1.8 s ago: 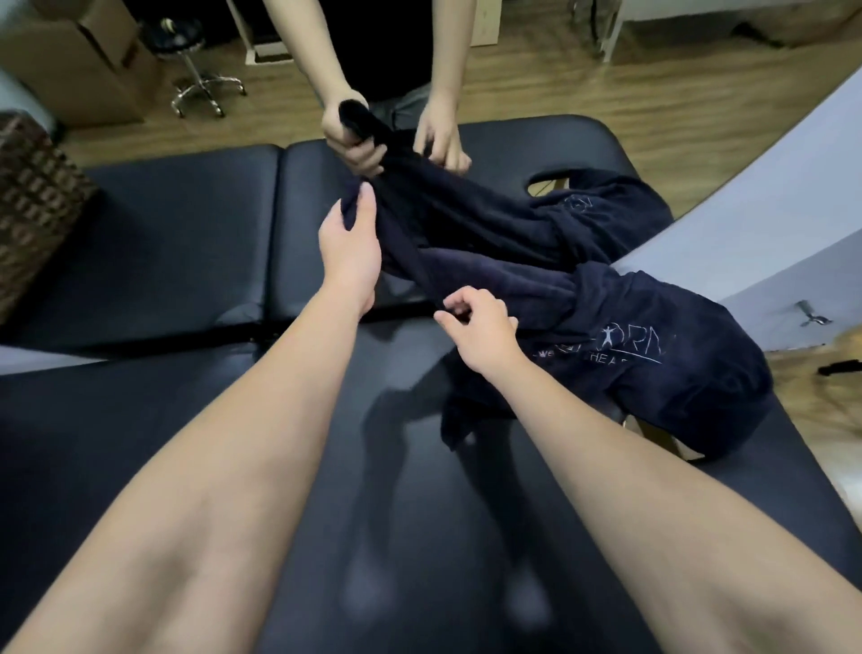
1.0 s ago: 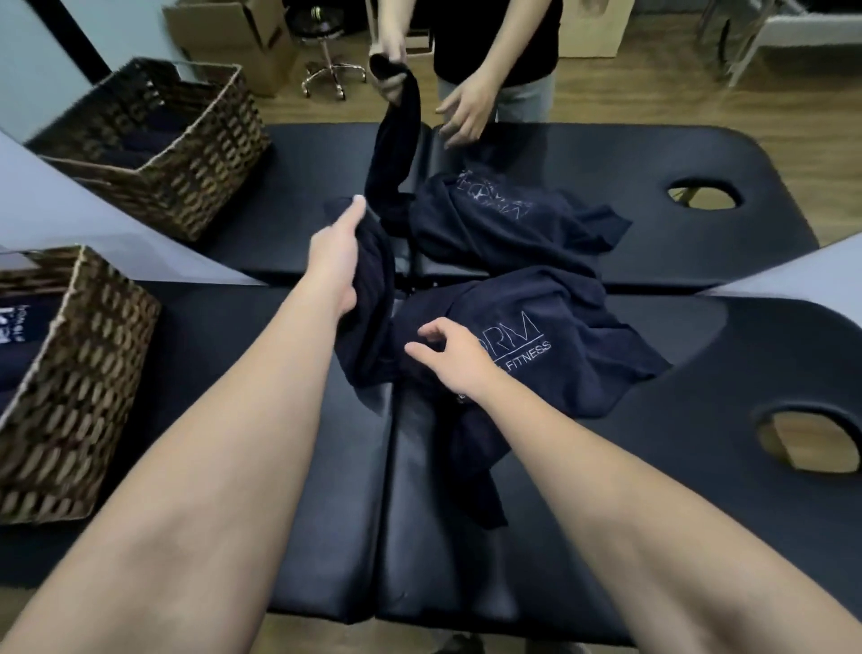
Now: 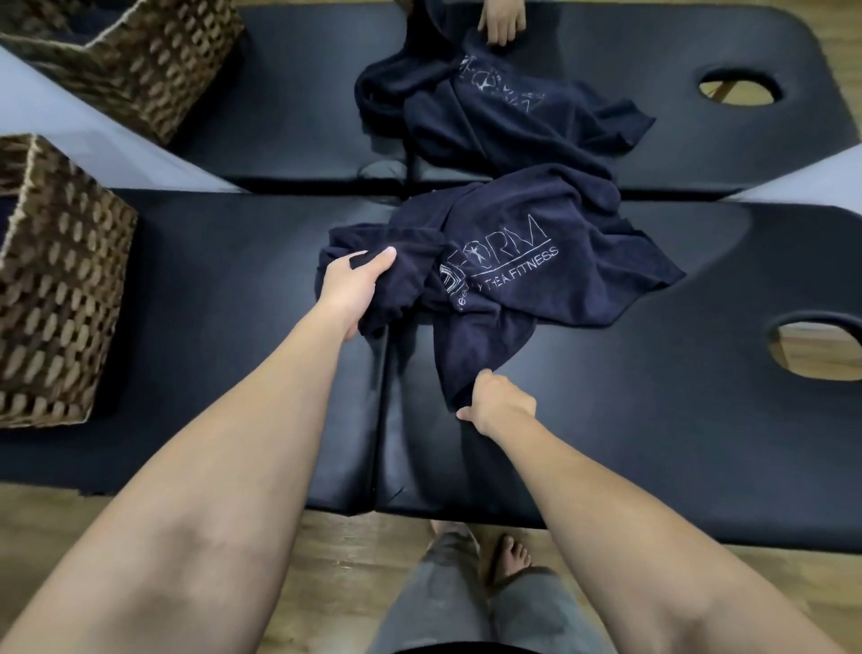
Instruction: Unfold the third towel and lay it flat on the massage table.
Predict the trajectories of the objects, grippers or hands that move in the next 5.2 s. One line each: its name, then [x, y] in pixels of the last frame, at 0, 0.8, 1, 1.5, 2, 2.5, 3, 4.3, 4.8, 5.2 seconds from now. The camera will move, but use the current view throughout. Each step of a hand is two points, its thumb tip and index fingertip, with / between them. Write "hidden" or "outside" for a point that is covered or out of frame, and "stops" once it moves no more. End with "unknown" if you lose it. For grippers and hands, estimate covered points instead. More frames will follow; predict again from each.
navy towel with white logo: [498, 263] [566, 235] [670, 230] [607, 360] [511, 361] [469, 374] [478, 366] [179, 183] [175, 173] [362, 327]
left hand: [394, 255]/[394, 261] outside outside [605, 92]/[600, 94] [483, 108]/[498, 82] [446, 183]/[453, 123] [403, 129]/[419, 105] unknown
right hand: [460, 408]/[484, 393] outside unknown

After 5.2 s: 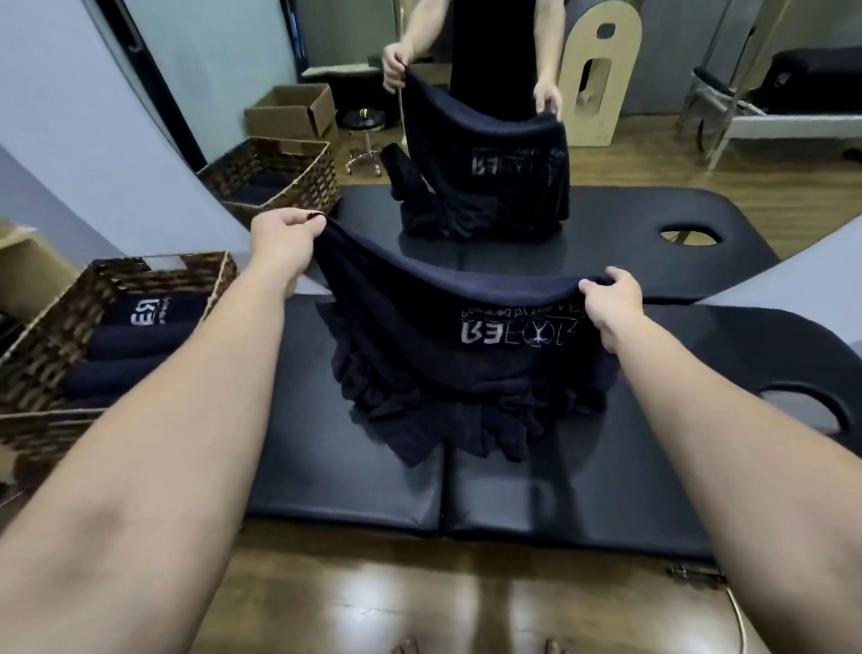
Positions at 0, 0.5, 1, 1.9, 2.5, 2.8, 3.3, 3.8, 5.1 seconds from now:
navy towel with white logo: [465, 351] [456, 374] [444, 396] [441, 327] [427, 376] [431, 376] [458, 329] [455, 353] [479, 390]
left hand: [327, 217]/[326, 222] [433, 229]/[420, 241] [436, 381]/[428, 390] [402, 167]/[424, 207] [389, 362]/[386, 372] [400, 379]/[358, 397] [336, 263]/[353, 283] [434, 389]/[398, 383] [423, 360]/[444, 389]
right hand: [582, 284]/[607, 272] [451, 262]/[470, 280] [488, 359]/[505, 385] [534, 288]/[520, 295] [537, 388]/[538, 391] [511, 409]/[530, 413] [593, 290]/[595, 287] [493, 399]/[507, 373] [545, 373]/[560, 397]

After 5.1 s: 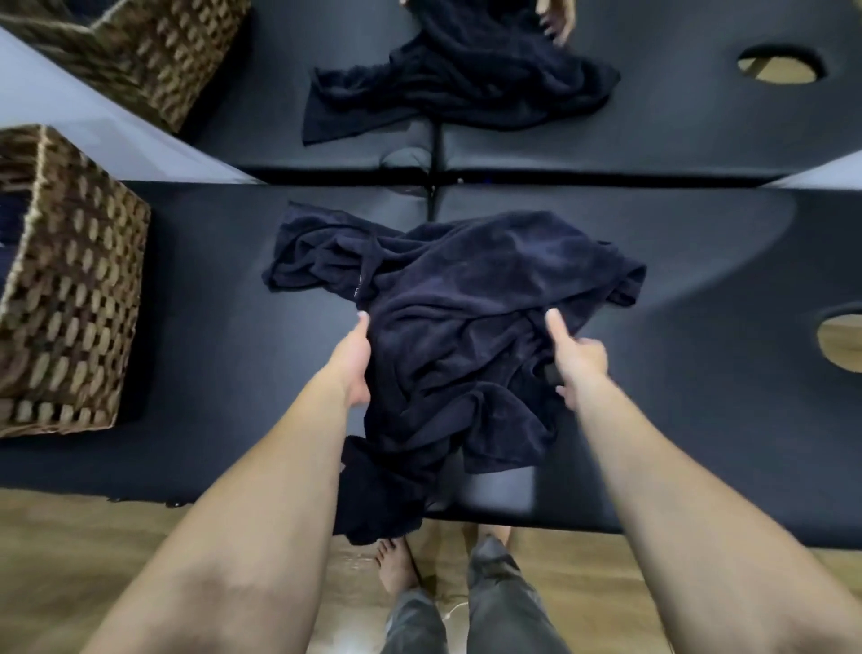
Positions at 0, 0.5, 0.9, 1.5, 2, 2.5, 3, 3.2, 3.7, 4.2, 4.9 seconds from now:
navy towel with white logo: [458, 337] [447, 346] [501, 268] [474, 327] [457, 307] [441, 330] [434, 224] [436, 380] [443, 428] hidden [428, 519]
left hand: [376, 302]/[410, 336] [318, 300]/[354, 310] [242, 169]/[267, 214] [256, 232]/[280, 253] [262, 398]/[264, 389] [224, 298]/[241, 307] [87, 269]/[119, 267] [204, 469]/[209, 461] [230, 456]/[239, 449] unknown
right hand: [550, 312]/[568, 338] [588, 304]/[582, 304] [795, 198]/[780, 198] [713, 256]/[717, 272] [692, 381]/[695, 382] [692, 291]/[700, 309] outside [715, 485]/[714, 494] [667, 471]/[666, 470] unknown

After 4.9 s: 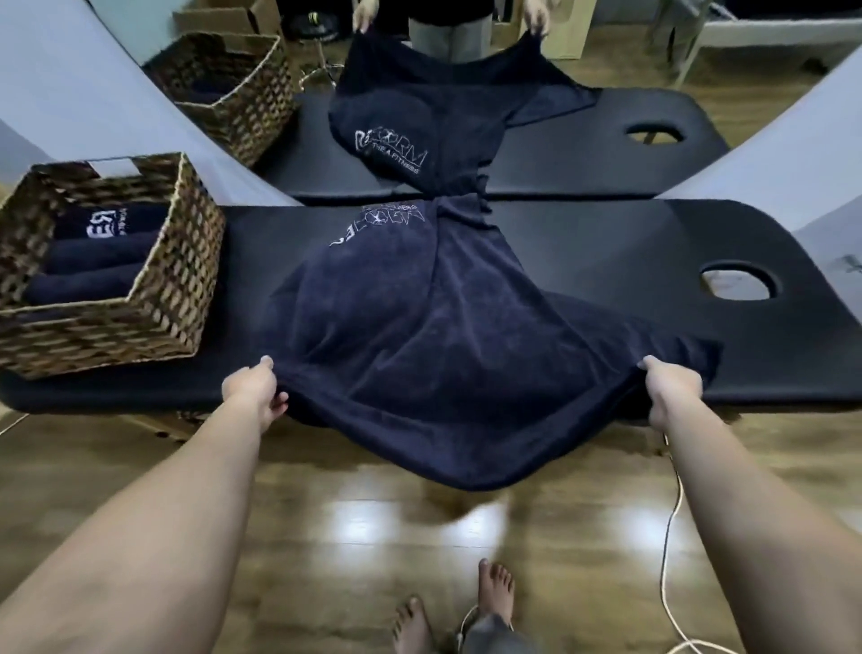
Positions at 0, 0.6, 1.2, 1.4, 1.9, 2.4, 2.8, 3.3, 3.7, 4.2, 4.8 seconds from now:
navy towel with white logo: [444, 344] [450, 324] [434, 319] [443, 301] [506, 334] [512, 331] [544, 340] [565, 348] [562, 346] [490, 300] [467, 292]
left hand: [269, 355]/[263, 364] [294, 326]/[284, 339] [310, 330]/[296, 355] [316, 296]/[320, 298] [402, 296]/[396, 322] [422, 271]/[420, 287] [491, 289]/[494, 296] [512, 305]/[486, 287] [511, 308]/[504, 293] [388, 208]/[366, 203] [368, 248]/[370, 267]
right hand: [637, 361]/[646, 371] [603, 340]/[607, 345] [535, 318]/[542, 325] [601, 296]/[597, 303] [622, 371]/[660, 392] [614, 309]/[633, 323] [694, 379]/[702, 384] [690, 376]/[726, 397] [690, 355]/[696, 359] [582, 209]/[586, 211] [568, 241]/[573, 257]

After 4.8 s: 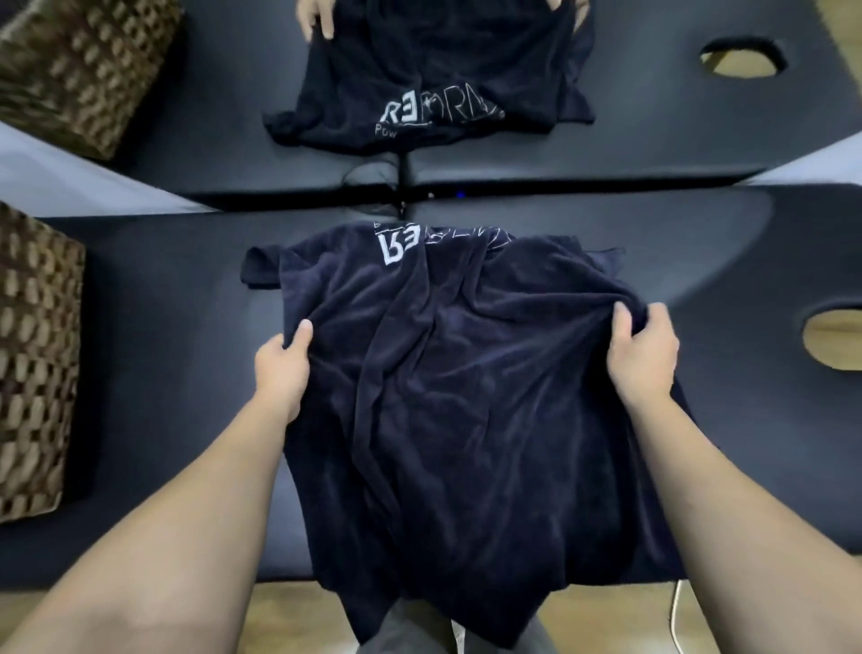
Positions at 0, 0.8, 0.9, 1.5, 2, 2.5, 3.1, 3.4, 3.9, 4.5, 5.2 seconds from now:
navy towel with white logo: [465, 398] [496, 454] [490, 446] [498, 451] [491, 460] [496, 466] [484, 454] [479, 455] [499, 484] [528, 525] [497, 457]
left hand: [302, 322]/[310, 348] [293, 531]/[279, 541] [301, 510]/[279, 523] [293, 445]/[307, 441] [307, 505]/[280, 526] [275, 527]/[247, 531] [374, 350]/[309, 335] [378, 338]/[364, 356] [392, 425]/[370, 464] [411, 482]/[398, 482] [405, 332]/[394, 340]
right hand: [628, 309]/[632, 331] [679, 438]/[700, 445] [659, 423]/[684, 415] [694, 361]/[679, 352] [648, 399]/[678, 409] [718, 413]/[733, 400] [534, 338]/[563, 289] [528, 349]/[544, 338] [555, 418]/[565, 400] [616, 419]/[653, 430] [536, 341]/[556, 347]

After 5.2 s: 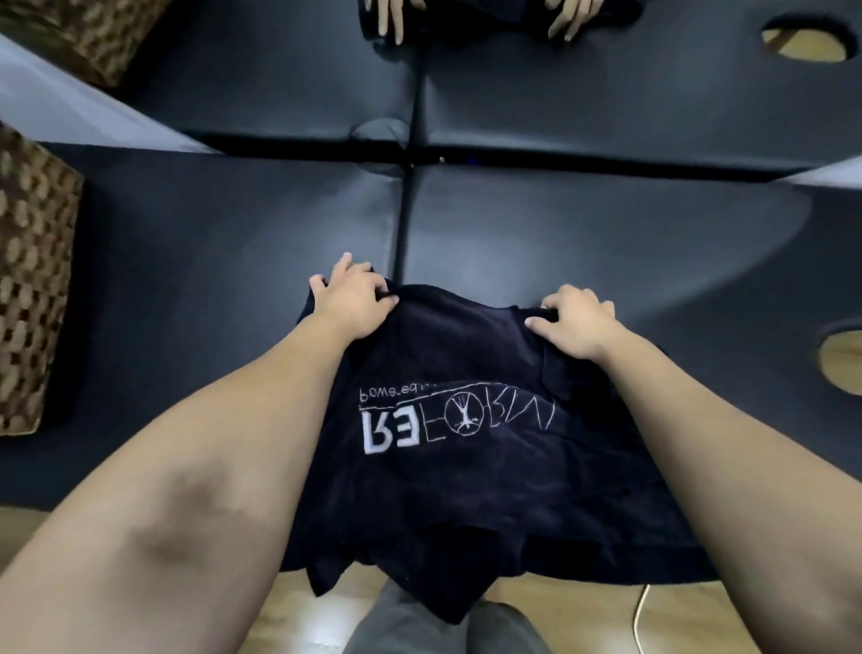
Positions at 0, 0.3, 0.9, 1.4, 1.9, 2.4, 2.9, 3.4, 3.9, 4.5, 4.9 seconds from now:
navy towel with white logo: [471, 438] [468, 439] [466, 422] [462, 401] [469, 394] [465, 377] [475, 384] [478, 386] [478, 398] [484, 409] [492, 427]
left hand: [393, 300]/[382, 307] [393, 312]/[375, 307] [370, 258]/[350, 265] [382, 325]/[358, 317] [374, 281]/[376, 260] [325, 216]/[323, 202] [375, 333]/[345, 372] [353, 514]/[287, 512] [289, 532]/[275, 544] [309, 546]/[296, 554] [252, 533]/[256, 556]
right hand: [528, 325]/[548, 333] [515, 368]/[533, 343] [545, 296]/[549, 309] [571, 310]/[558, 279] [580, 320]/[583, 309] [620, 230]/[617, 246] [580, 364]/[586, 369] [650, 457]/[699, 431] [667, 454]/[678, 451] [687, 465]/[699, 474] [717, 456]/[714, 456]

